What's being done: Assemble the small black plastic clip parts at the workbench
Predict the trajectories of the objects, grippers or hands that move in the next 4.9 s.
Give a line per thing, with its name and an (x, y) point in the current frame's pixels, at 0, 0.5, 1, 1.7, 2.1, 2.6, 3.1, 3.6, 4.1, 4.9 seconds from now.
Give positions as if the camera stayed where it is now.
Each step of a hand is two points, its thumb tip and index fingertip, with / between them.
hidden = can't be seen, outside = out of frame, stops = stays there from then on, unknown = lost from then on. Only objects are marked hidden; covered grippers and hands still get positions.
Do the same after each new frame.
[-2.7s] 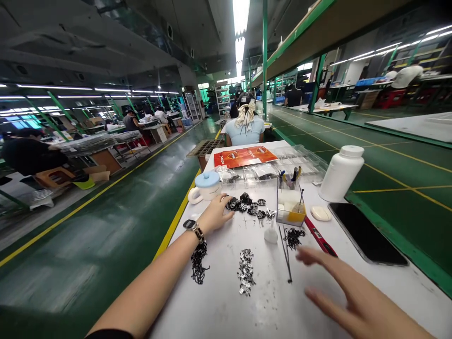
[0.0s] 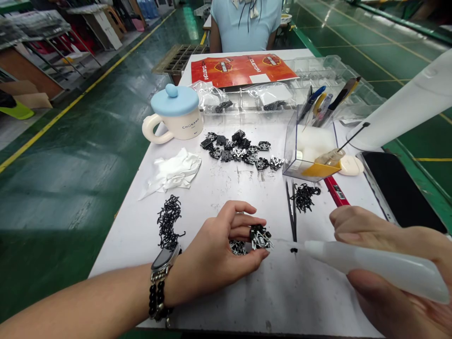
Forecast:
translucent glue bottle: hidden (376, 268) (310, 211) (273, 180) stops
black and silver plastic clip body: (260, 237) (260, 237) (258, 233) (240, 206) (243, 210) (258, 238) (261, 245) (262, 250) (260, 240) (260, 235)
tiny black plastic clip part: hidden hidden hidden hidden hidden (281, 223) (276, 214) (275, 217) (266, 232) hidden
left hand: (267, 257)/(255, 218) (267, 256)/(255, 218) (263, 249)/(256, 218) (247, 219)/(238, 198) (248, 222)/(245, 200) (263, 262)/(261, 226) (270, 273)/(263, 233) (268, 275)/(262, 239) (263, 254)/(267, 225) (264, 253)/(259, 219)

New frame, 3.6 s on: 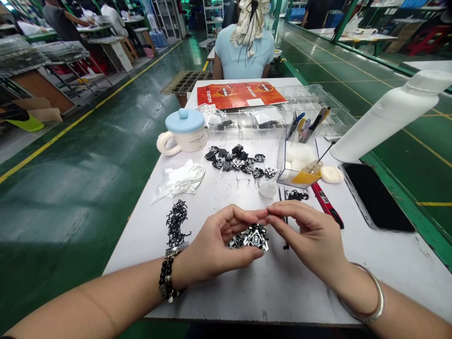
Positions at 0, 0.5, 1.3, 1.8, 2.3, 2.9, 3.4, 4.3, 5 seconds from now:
black and silver plastic clip body: (256, 237) (255, 232) (255, 227) (257, 228) (256, 229) (258, 231) (259, 233) (259, 235) (262, 236)
tiny black plastic clip part: (267, 214) (260, 224) hidden hidden hidden hidden hidden hidden hidden
left hand: (261, 256)/(256, 228) (258, 244)/(261, 220) (259, 242)/(254, 213) (260, 246)/(259, 218) (261, 246)/(258, 219) (260, 247)/(260, 220) (260, 248)/(260, 220) (260, 249)/(262, 223) (263, 254)/(264, 227)
right hand: (272, 219)/(269, 214) (264, 231)/(260, 226) (266, 226)/(262, 223) (270, 228)/(262, 226) (265, 226)/(265, 227) (271, 229)/(269, 229) (273, 232)/(271, 233) (274, 239)/(269, 243) (274, 238)/(273, 242)

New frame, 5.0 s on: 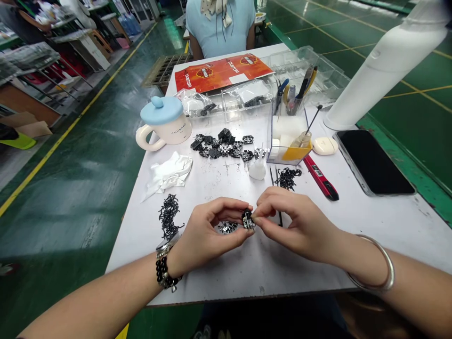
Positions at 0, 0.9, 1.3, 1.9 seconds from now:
black and silver plastic clip body: (248, 219) (245, 216) (243, 215) (237, 197)
left hand: (251, 236)/(251, 209) (251, 234)/(243, 207) (249, 231)/(239, 206) (237, 210)/(238, 189)
right hand: (261, 219)/(259, 223) (251, 218)/(251, 217) (252, 216)/(250, 219) (258, 219)/(238, 206)

